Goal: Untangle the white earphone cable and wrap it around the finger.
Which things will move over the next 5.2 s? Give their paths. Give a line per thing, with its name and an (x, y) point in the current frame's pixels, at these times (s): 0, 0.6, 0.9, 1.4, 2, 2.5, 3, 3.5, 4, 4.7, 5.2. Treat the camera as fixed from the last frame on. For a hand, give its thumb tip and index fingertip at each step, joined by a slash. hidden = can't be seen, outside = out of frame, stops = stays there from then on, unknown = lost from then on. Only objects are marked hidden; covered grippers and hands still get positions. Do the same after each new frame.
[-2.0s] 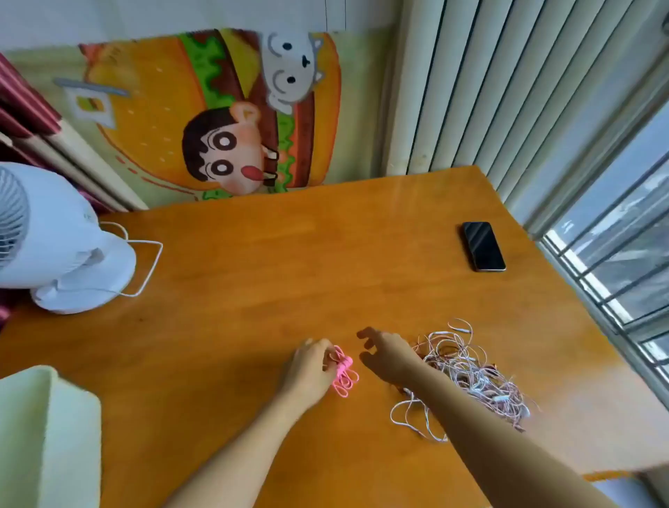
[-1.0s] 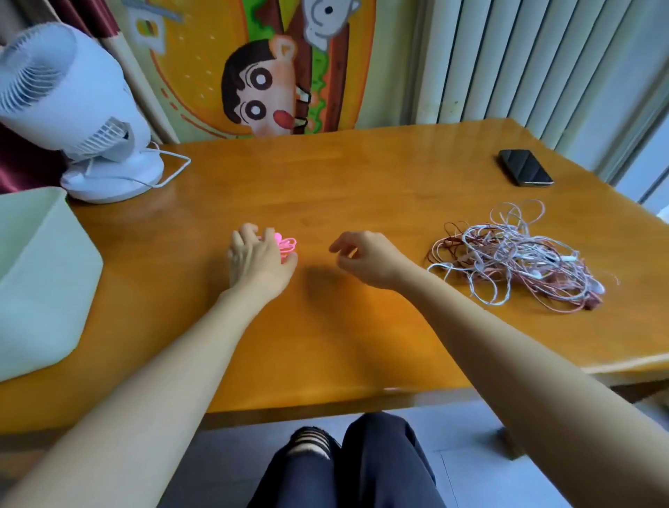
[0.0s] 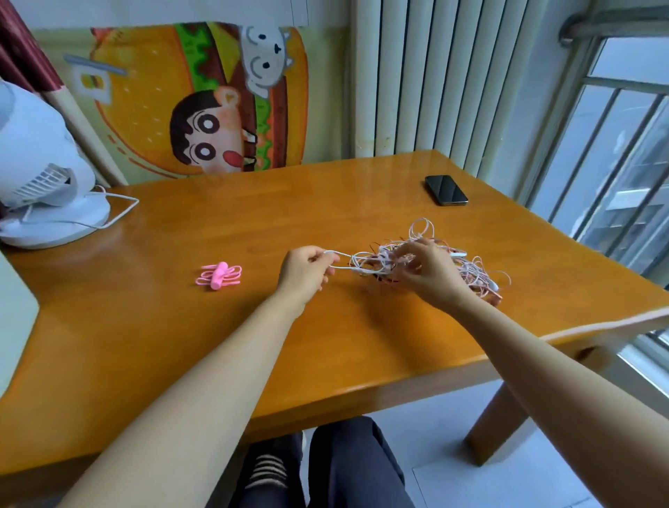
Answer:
white earphone cable: (350, 262) (334, 215) (311, 246) (308, 238) (294, 243) (286, 269) (279, 280) (270, 290) (265, 273) (320, 292) (296, 253)
tangled pile of earphones: (434, 266) (402, 245) (384, 263) (391, 265) (402, 264) (401, 264) (395, 264) (395, 264) (407, 266) (411, 269) (376, 262)
left hand: (327, 256)/(338, 262) (295, 217)/(312, 215) (276, 240)/(297, 235) (254, 230)/(275, 226) (241, 239)/(262, 238) (226, 253)/(249, 258) (248, 256)/(263, 256) (231, 273)/(239, 269) (188, 254)/(208, 253) (322, 275)/(328, 280) (259, 235)/(274, 237)
right hand: (394, 264)/(391, 254) (365, 231)/(365, 201) (360, 223)/(359, 226) (352, 226)/(360, 234) (335, 257)/(335, 251) (332, 265)/(334, 268) (288, 284)/(300, 289) (311, 300)/(300, 304) (347, 264)/(348, 253) (350, 280)/(349, 268) (382, 264)/(382, 234)

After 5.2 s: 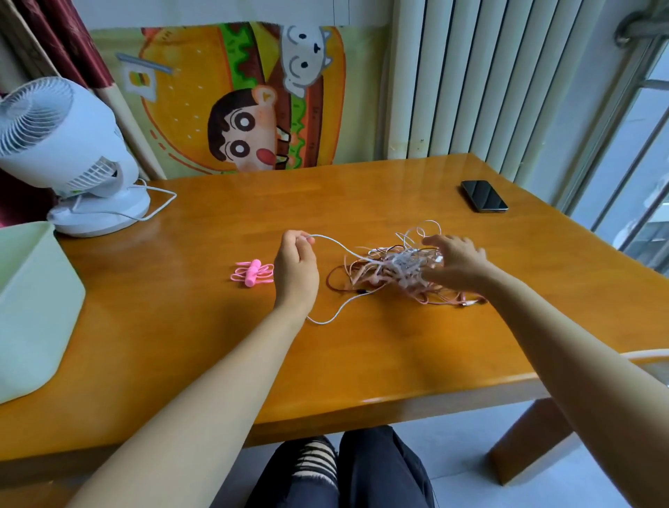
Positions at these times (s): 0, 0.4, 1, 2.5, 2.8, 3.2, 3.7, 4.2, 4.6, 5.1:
white earphone cable: (334, 257) (323, 260) (352, 270) (329, 268) (325, 246) (291, 284) (332, 254) (318, 265) (315, 268) (337, 298)
tangled pile of earphones: (413, 269) (441, 277) (443, 278) (409, 275) (440, 275) (440, 275) (440, 277) (437, 278) stops
left hand: (298, 236)/(312, 239) (277, 234)/(293, 240) (350, 272)/(354, 268) (315, 262)/(321, 271) (312, 246)/(315, 257) (261, 277)/(244, 261) (305, 253)/(311, 262) (289, 250)/(304, 258) (287, 275)/(282, 250) (327, 313)/(350, 290)
right hand: (419, 271)/(419, 241) (367, 271)/(369, 277) (357, 270)/(359, 271) (407, 251)/(403, 237) (347, 262)/(344, 230) (345, 264)/(343, 279) (400, 249)/(387, 244) (348, 280)/(349, 271) (355, 270)/(348, 272) (364, 268)/(363, 268)

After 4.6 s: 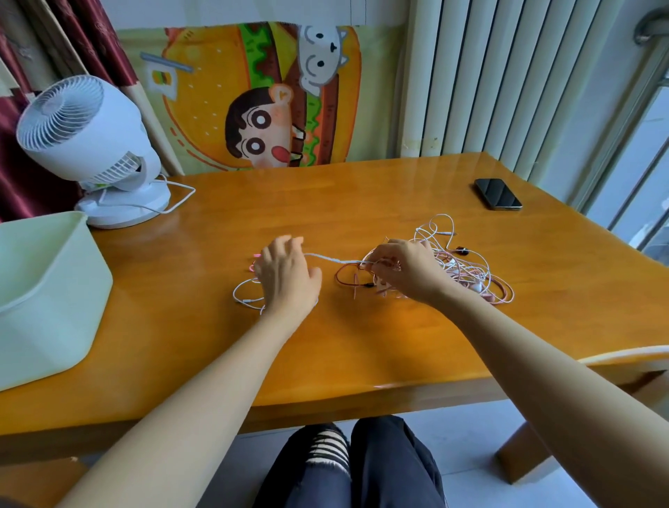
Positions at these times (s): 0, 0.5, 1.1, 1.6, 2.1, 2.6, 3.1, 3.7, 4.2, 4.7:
white earphone cable: (332, 260) (354, 288) (364, 268) (366, 268) (377, 265) (369, 270) (376, 259) (373, 270) (367, 257) (367, 261)
tangled pile of earphones: (452, 272) (455, 274) (452, 274) (440, 276) (452, 275) (431, 278) stops
left hand: (305, 266)/(301, 242) (344, 303)/(366, 281) (359, 260)/(367, 264) (364, 255)/(367, 265) (379, 268)/(377, 268) (362, 265)/(377, 263) (371, 247)/(374, 253) (376, 257)/(377, 258) (363, 243)/(365, 246) (355, 244)/(362, 250)
right hand: (372, 262)/(365, 264) (381, 259)/(379, 260) (376, 276)/(369, 265) (390, 268)/(384, 260) (382, 266)/(384, 264) (412, 258)/(401, 238) (388, 263)/(392, 273) (415, 233)/(403, 228) (380, 247)/(369, 241) (381, 267)/(380, 268)

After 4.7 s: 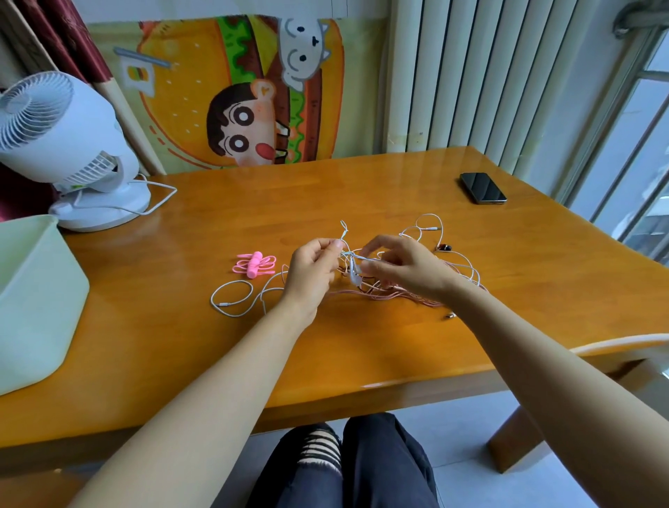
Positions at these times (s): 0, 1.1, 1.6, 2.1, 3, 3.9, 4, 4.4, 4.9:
white earphone cable: (350, 260) (347, 254) (350, 263) (353, 253) (354, 266) (371, 264) stops
left hand: (338, 242)/(345, 249) (321, 229)/(331, 237) (322, 251)/(334, 258) (321, 245)/(334, 253) (345, 246)/(356, 256) (369, 258)/(370, 258) (371, 257)/(372, 259) (361, 252)/(368, 250) (374, 256)/(372, 264)
right hand: (365, 265)/(364, 266) (358, 251)/(361, 266) (370, 227)/(370, 247) (386, 217)/(381, 240) (382, 239)/(386, 253) (386, 253)/(387, 246) (386, 248)/(377, 242) (373, 258)/(376, 256) (373, 262)/(378, 265)

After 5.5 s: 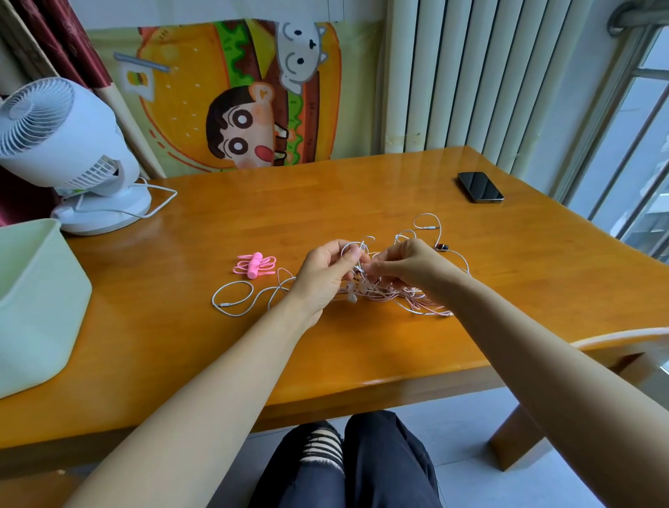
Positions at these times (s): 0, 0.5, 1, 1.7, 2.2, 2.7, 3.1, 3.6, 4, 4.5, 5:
white earphone cable: (358, 264) (353, 265) (347, 269) (347, 259) (339, 261) (343, 257) (341, 249) (336, 243) (332, 235) (324, 244) (332, 247)
left hand: (359, 250)/(366, 258) (353, 242)/(364, 250) (347, 243)/(357, 253) (332, 233)/(334, 238) (323, 227)/(331, 234) (329, 229)/(335, 239) (330, 229)/(340, 237) (331, 228)/(341, 235) (324, 225)/(335, 232) (289, 239)/(304, 250) (304, 227)/(321, 235)
right hand: (364, 269)/(369, 275) (356, 261)/(368, 276) (353, 266)/(363, 277) (399, 221)/(395, 212) (349, 269)/(350, 271) (355, 256)/(355, 264) (349, 231)/(348, 244) (343, 243)/(338, 228) (334, 239)/(344, 228) (384, 237)/(380, 245) (377, 239)/(362, 222)

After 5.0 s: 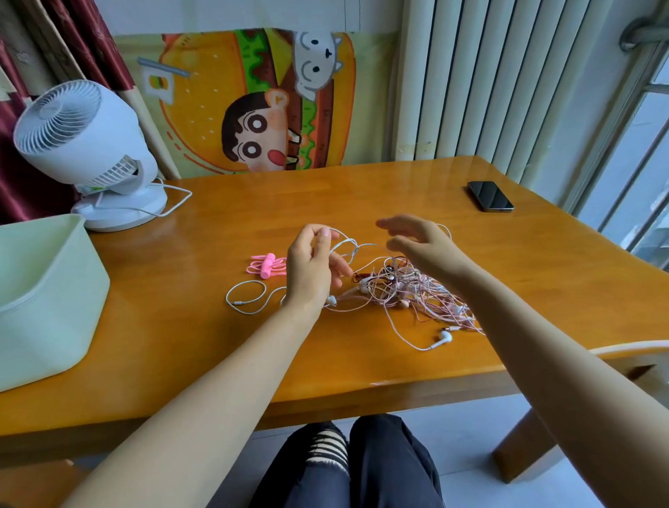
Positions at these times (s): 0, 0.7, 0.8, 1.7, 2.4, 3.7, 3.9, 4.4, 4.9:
white earphone cable: (347, 249) (335, 232) (335, 246) (346, 269) (337, 225) (326, 246) (337, 260) (343, 249) (354, 236)
tangled pile of earphones: (416, 288) (416, 288) (416, 288) (416, 288) (416, 288) (416, 288) (416, 288) (403, 285) (400, 284)
left hand: (321, 229)/(336, 237) (290, 227)/(303, 234) (295, 230)/(311, 235) (321, 232)/(340, 251) (281, 229)/(299, 236) (258, 252)/(259, 248) (309, 249)/(320, 215) (326, 240)/(337, 252) (333, 221)/(347, 230)
right hand: (391, 243)/(376, 227) (397, 224)/(388, 239) (386, 251)/(376, 260) (345, 225)/(345, 243) (403, 208)/(388, 206) (354, 252)/(352, 268) (346, 264)/(346, 278) (408, 244)/(393, 235) (396, 236)/(384, 220)

